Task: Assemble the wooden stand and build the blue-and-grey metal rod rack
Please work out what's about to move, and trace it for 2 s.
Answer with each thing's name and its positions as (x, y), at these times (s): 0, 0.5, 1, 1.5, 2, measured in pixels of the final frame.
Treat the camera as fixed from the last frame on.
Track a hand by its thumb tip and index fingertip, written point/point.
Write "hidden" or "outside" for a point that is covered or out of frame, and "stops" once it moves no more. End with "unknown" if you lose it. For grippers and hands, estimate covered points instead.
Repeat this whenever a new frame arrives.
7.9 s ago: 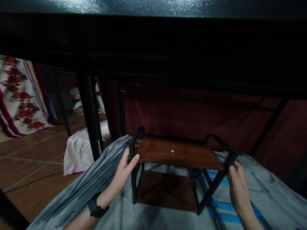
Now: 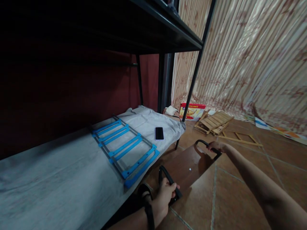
wooden two-tier stand with black metal frame: (189, 169) (180, 165) (177, 166) stops
left hand: (178, 185)/(175, 183) (178, 180)/(172, 182) (178, 183)/(174, 184) (172, 181)/(169, 182) (170, 181)/(167, 182)
right hand: (205, 146)/(208, 147) (189, 140)/(190, 141) (188, 145)/(188, 144) (191, 148)/(192, 142) (196, 151)/(198, 146)

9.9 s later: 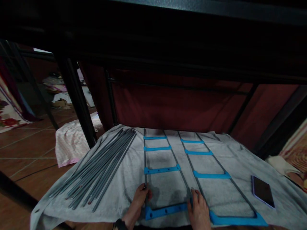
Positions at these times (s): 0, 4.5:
left hand: (152, 188)/(150, 189) (110, 184)/(113, 177)

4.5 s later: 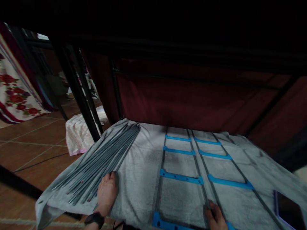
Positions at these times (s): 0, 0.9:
left hand: (111, 182)/(114, 174) (153, 168)/(152, 164)

